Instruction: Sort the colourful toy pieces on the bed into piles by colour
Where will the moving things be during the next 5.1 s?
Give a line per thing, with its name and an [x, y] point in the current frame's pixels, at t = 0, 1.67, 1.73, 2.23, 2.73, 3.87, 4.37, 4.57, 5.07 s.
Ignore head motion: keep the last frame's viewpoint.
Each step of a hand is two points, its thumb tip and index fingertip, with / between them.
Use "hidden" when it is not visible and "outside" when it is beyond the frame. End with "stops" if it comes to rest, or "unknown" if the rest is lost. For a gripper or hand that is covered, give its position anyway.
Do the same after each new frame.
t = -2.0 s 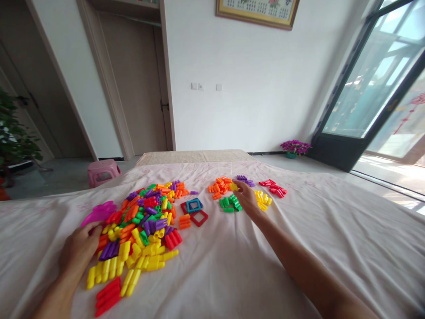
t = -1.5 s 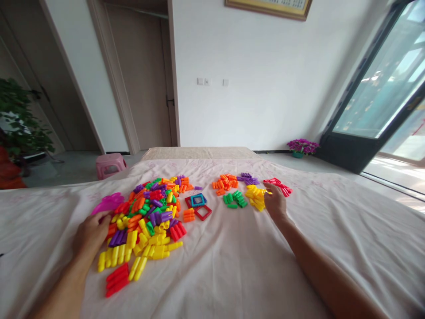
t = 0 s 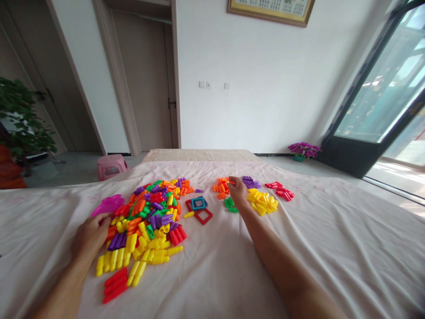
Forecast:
red ribbed toy piece: [177, 235] [177, 235] [177, 235] [177, 235] [177, 235] [254, 181] [270, 185] stops
heap of mixed-colour toy pieces: [145, 222] [145, 222] [145, 222] [145, 222] [145, 222] hidden [153, 219] [155, 221] [155, 216]
right hand: [229, 184]/[227, 179] [260, 184]/[259, 181] [254, 182]/[252, 180] [198, 211]/[195, 200] [190, 223]/[184, 216] [253, 182]/[256, 177] [272, 185]/[271, 178] [249, 182]/[244, 176] [203, 211]/[196, 206]

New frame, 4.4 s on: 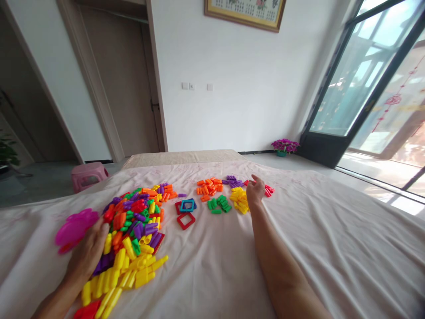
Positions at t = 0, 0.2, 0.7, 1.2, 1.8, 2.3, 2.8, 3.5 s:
purple toy piece: hidden hidden hidden hidden [185, 209] [196, 198] [248, 189] [246, 197]
heap of mixed-colour toy pieces: [131, 231] [133, 232] [132, 228] [140, 218] stops
left hand: [105, 226]/[106, 216] [114, 231]/[112, 214] [130, 294]/[122, 248] [164, 239]/[157, 217] [184, 253]/[187, 250] [153, 235]/[158, 227] [73, 234]/[76, 230] [93, 229]/[94, 225]
right hand: [252, 183]/[252, 176] [230, 182]/[226, 176] [185, 216]/[178, 211] [184, 216]/[176, 209] [183, 215]/[181, 202] [196, 202]/[196, 190] [247, 189]/[251, 182] [180, 207]/[173, 202]

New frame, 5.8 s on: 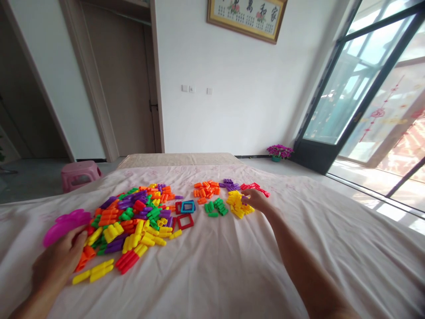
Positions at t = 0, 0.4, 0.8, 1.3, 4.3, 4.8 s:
purple toy piece: [243, 196] [239, 188] [220, 185] hidden hidden hidden
right hand: [245, 199]/[241, 194] [243, 194]/[241, 192] [224, 184]/[220, 181] [169, 214]/[165, 208] [228, 191]/[231, 186] unknown

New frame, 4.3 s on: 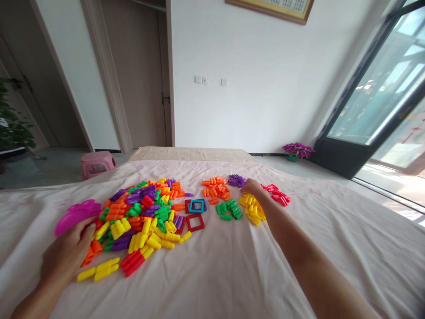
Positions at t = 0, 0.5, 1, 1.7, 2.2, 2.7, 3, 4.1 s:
small orange toy peg: [178, 206] [178, 206] [178, 206] [178, 207] [219, 187] hidden hidden hidden

